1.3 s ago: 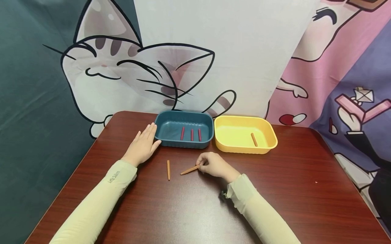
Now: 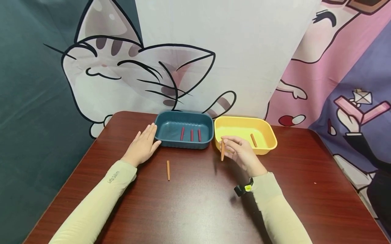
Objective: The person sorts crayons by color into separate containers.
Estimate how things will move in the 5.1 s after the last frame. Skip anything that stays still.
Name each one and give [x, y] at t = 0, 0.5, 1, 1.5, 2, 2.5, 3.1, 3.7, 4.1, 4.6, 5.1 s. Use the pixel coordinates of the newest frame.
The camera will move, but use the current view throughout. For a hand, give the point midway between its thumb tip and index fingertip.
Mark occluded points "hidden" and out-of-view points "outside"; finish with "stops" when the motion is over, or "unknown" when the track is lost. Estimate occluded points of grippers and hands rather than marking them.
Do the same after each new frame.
orange crayon: [222, 150] [236, 138] [243, 136] [245, 140] [246, 141] hidden hidden [241, 140] stops
right hand: [221, 139] [236, 129] [242, 127] [244, 132] [245, 134] [244, 133] [237, 134] [207, 148] [189, 157] [175, 163] [169, 166]

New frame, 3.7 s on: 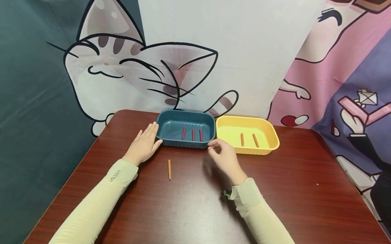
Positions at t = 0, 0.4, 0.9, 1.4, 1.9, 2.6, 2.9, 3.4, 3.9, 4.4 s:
orange crayon: [170, 169] [170, 169] [170, 169] [169, 170] [170, 170] [173, 170] [176, 169] [190, 167] [211, 157] [231, 144]
right hand: [208, 147] [190, 156] [177, 163] [170, 165] [168, 168] [170, 165] [173, 164] [187, 158] [209, 149] [230, 136]

